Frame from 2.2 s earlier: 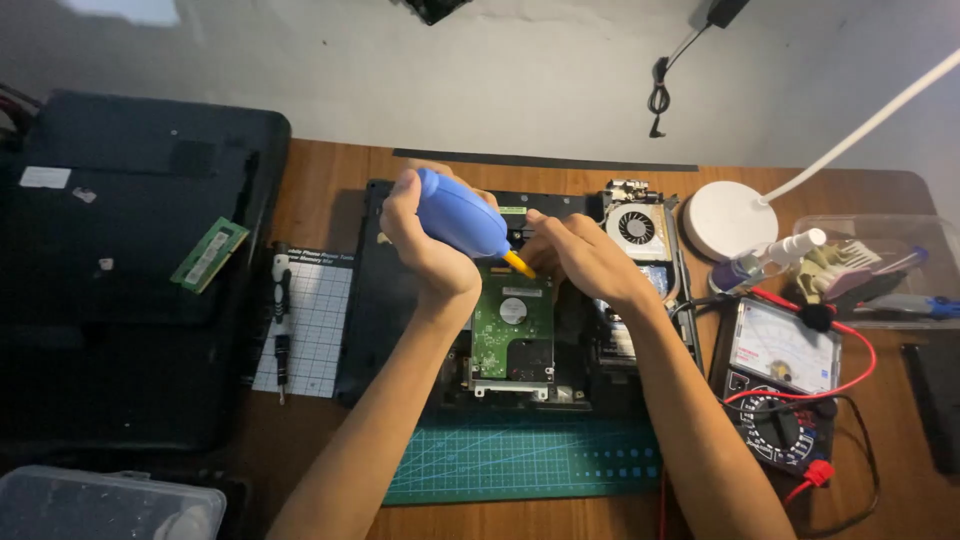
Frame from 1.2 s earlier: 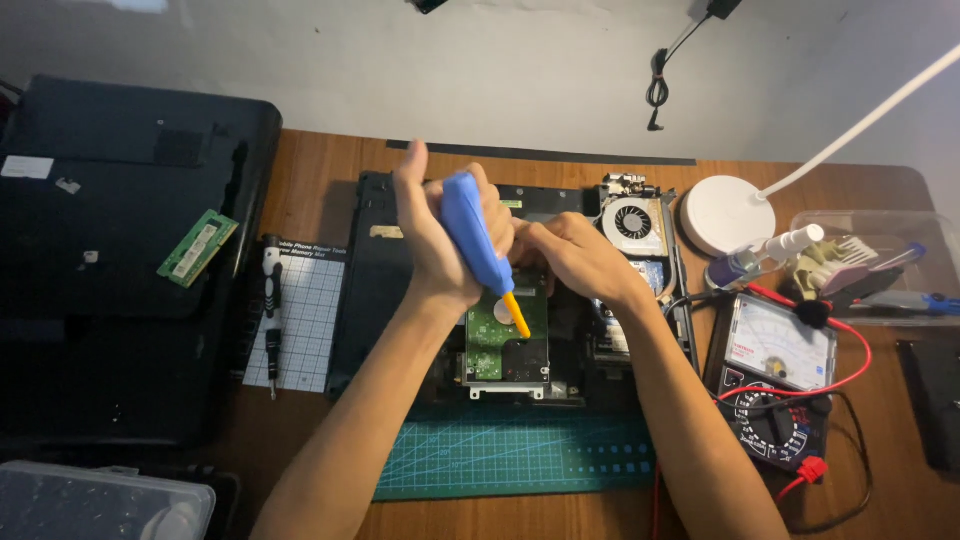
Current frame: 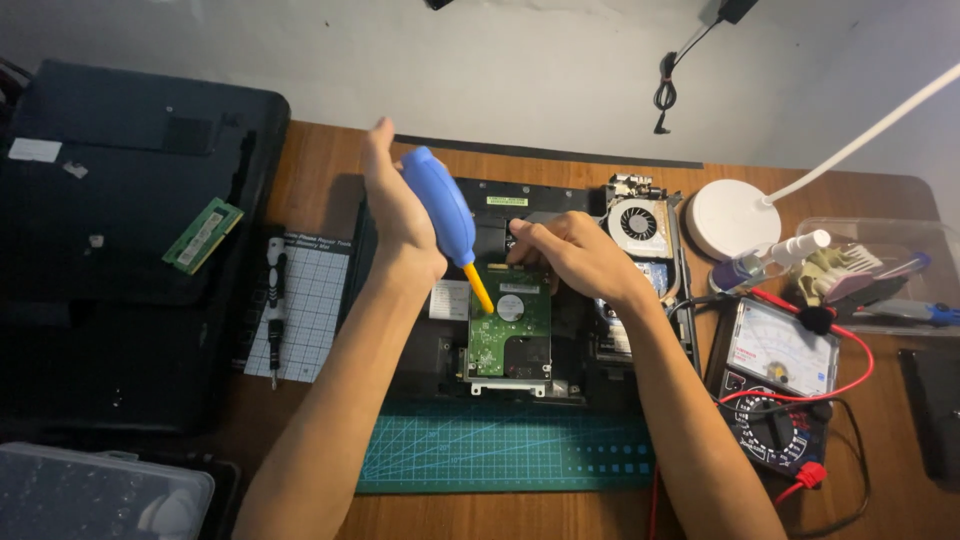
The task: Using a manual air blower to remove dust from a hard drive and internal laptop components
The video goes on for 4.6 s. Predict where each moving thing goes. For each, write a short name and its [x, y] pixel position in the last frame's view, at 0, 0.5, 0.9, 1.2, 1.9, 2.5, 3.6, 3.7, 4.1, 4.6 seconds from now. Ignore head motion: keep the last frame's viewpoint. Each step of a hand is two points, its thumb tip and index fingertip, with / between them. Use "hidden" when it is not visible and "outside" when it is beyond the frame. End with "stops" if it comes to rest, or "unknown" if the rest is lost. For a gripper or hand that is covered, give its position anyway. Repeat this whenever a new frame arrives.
blue air blower with yellow nozzle: [442, 214] [450, 214] [450, 224] [458, 217] [477, 239] [481, 239] [504, 256] [507, 259] [485, 245] [460, 227]
left hand: [384, 117]/[423, 160] [418, 124]/[471, 166] [437, 124]/[447, 203] [422, 121]/[498, 176] [449, 130]/[517, 209] [458, 132]/[523, 213] [515, 143]/[545, 236] [523, 149]/[561, 240] [490, 128]/[503, 210] [427, 113]/[456, 191]
right hand: [513, 228]/[507, 264] [517, 233]/[511, 263] [517, 238]/[512, 266] [515, 240]/[515, 270] [514, 243]/[518, 269] [505, 250]/[555, 273] [515, 249]/[532, 270] [520, 255]/[533, 272] [504, 248]/[503, 261] [495, 244]/[522, 275]

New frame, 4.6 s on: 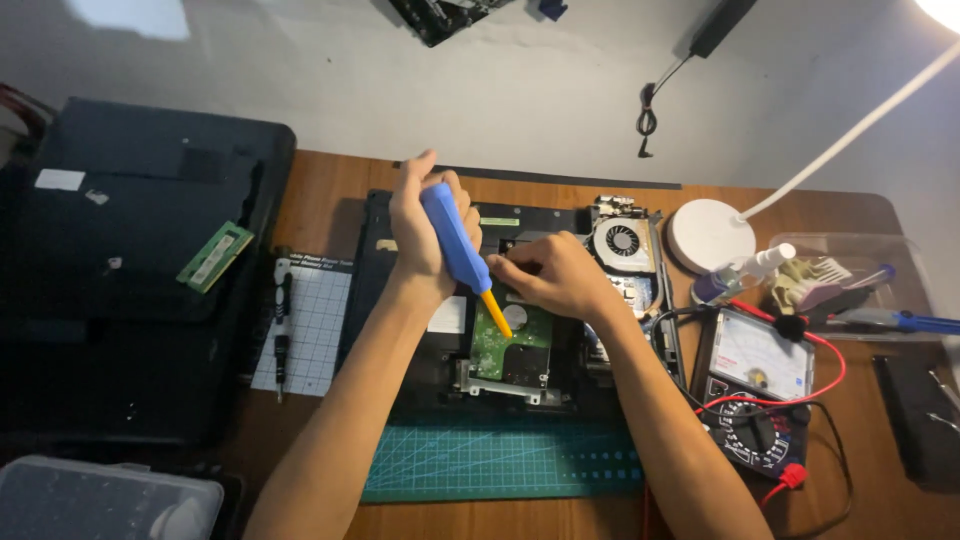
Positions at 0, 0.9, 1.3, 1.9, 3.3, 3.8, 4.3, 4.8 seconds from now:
blue air blower with yellow nozzle: [458, 246] [478, 253] [465, 249] [462, 242] [477, 253] [463, 251] [460, 247] [460, 232]
left hand: [427, 146]/[453, 214] [472, 157]/[506, 217] [444, 151]/[473, 217] [430, 148]/[457, 209] [461, 153]/[497, 224] [438, 148]/[464, 219] [430, 156]/[451, 216] [400, 166]/[466, 192]
right hand: [489, 263]/[516, 291] [492, 266]/[530, 289] [500, 241]/[539, 280] [504, 237]/[533, 279] [504, 247]/[531, 280] [499, 245]/[531, 280] [498, 244]/[535, 280] [521, 209]/[509, 275]

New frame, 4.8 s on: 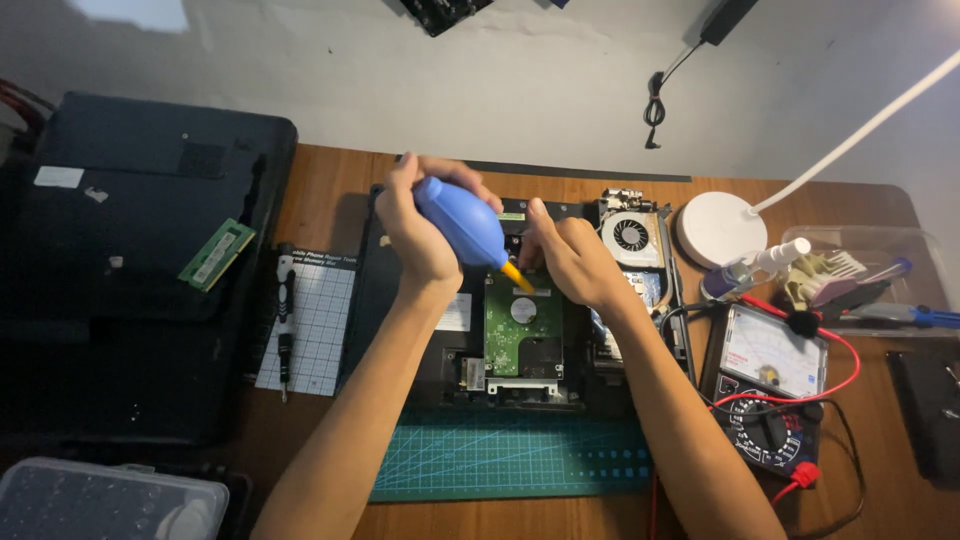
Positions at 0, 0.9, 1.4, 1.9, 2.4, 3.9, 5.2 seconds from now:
blue air blower with yellow nozzle: [466, 226] [470, 245] [489, 254] [488, 250] [478, 250] [475, 251] [510, 262]
hard drive with green circuit board: [523, 330] [522, 331] [524, 331] [525, 330] [534, 332] [541, 334] [550, 345]
left hand: [406, 157]/[474, 185] [409, 174]/[457, 223] [445, 174]/[482, 226] [432, 159]/[494, 217] [433, 143]/[475, 218] [444, 142]/[491, 218] [487, 163]/[516, 213]
right hand: [529, 202]/[515, 271] [526, 203]/[530, 282] [522, 209]/[531, 280] [525, 217]/[533, 278] [512, 229]/[535, 281] [500, 238]/[535, 278] [498, 281]/[513, 271]

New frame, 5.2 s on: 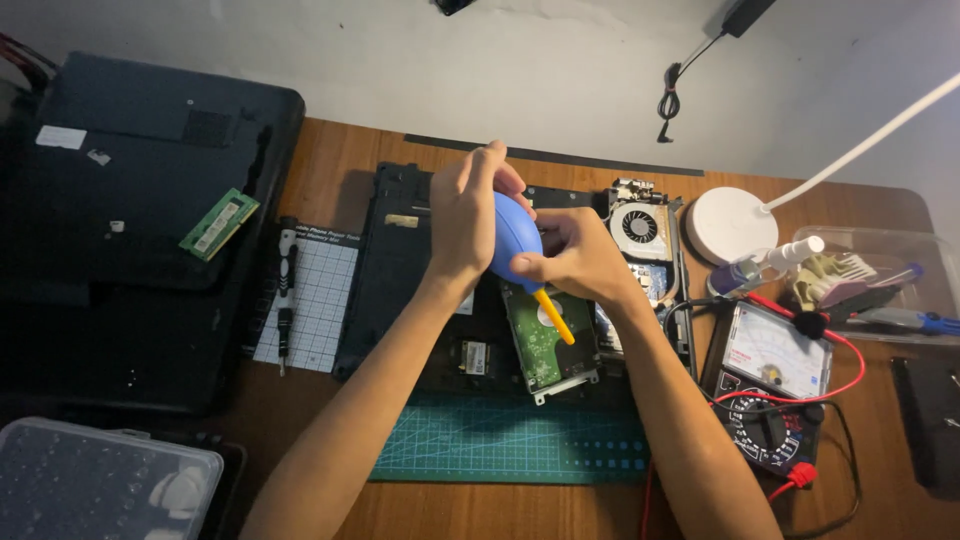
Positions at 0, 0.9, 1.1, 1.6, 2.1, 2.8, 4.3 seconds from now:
blue air blower with yellow nozzle: [516, 246] [585, 165] [594, 161] [632, 150] [625, 187] [623, 182] [620, 207]
hard drive with green circuit board: [552, 333] [549, 286] [550, 285] [552, 279] [544, 265] [547, 264] [543, 282]
left hand: [499, 142]/[526, 196] [526, 164]/[562, 228] [528, 166]/[562, 228] [545, 220]/[551, 228] [529, 190]/[547, 208] [526, 193]/[540, 206] [544, 191]/[570, 220]
right hand: [503, 265]/[518, 257] [584, 173]/[579, 185] [598, 168]/[589, 179] [638, 166]/[617, 161] [603, 203]/[619, 158] [613, 157]/[633, 163] [600, 152]/[625, 191]

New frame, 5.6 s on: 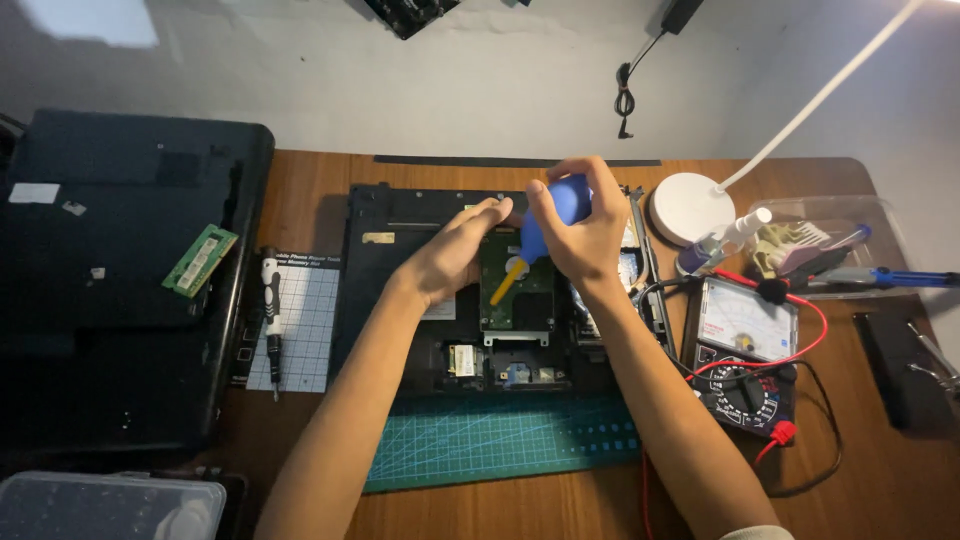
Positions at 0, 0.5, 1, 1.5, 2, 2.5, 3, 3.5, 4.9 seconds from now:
blue air blower with yellow nozzle: [550, 219] [561, 208] [573, 224] [599, 222] [603, 206] [614, 205] [586, 218] [550, 218] [520, 191]
left hand: [513, 198]/[523, 217] [517, 197]/[504, 203] [516, 198]/[504, 205] [516, 200]/[526, 230] [511, 202]/[520, 227] [512, 201]/[519, 225] [519, 207]/[522, 232] [552, 243]/[543, 225] [495, 164]/[544, 236]
right hand: [530, 182]/[553, 176] [534, 178]/[607, 152] [588, 172]/[597, 162] [651, 160]/[624, 186] [666, 151]/[623, 168] [692, 169]/[663, 176] [637, 156]/[616, 176] [580, 163]/[590, 136] [489, 219]/[555, 138]

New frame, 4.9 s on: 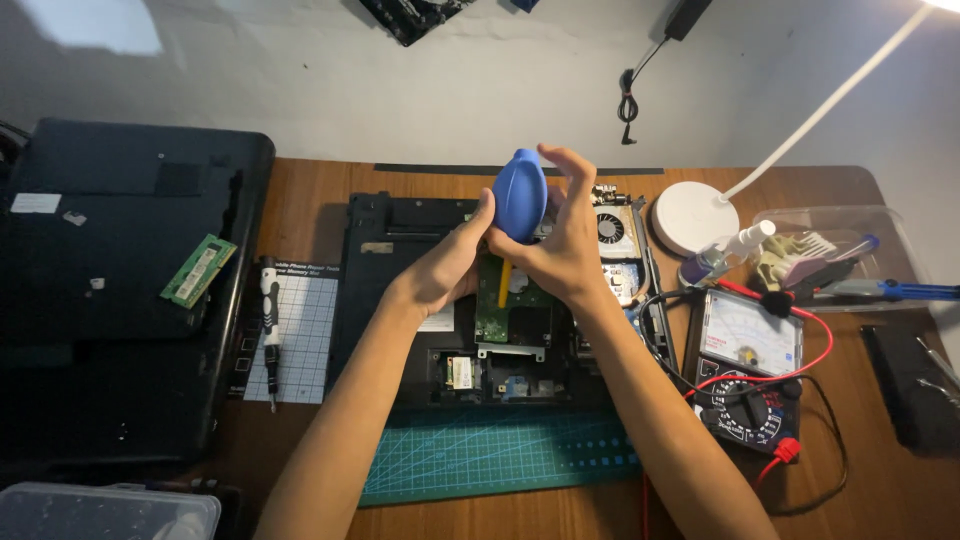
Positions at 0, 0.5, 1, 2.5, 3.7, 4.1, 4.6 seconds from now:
blue air blower with yellow nozzle: [518, 204] [519, 214] [512, 213] [553, 181] [539, 198] [523, 210] [530, 207]
left hand: [491, 177]/[543, 248] [493, 180]/[532, 223] [480, 171]/[529, 214] [502, 193]/[534, 233] [506, 193]/[539, 220] [491, 177]/[533, 207] [488, 190]/[533, 217]
right hand: [486, 232]/[552, 150] [481, 234]/[532, 149] [484, 239]/[503, 178] [534, 179]/[559, 160] [519, 195]/[551, 180] [506, 210]/[531, 190] [513, 204]/[537, 183]

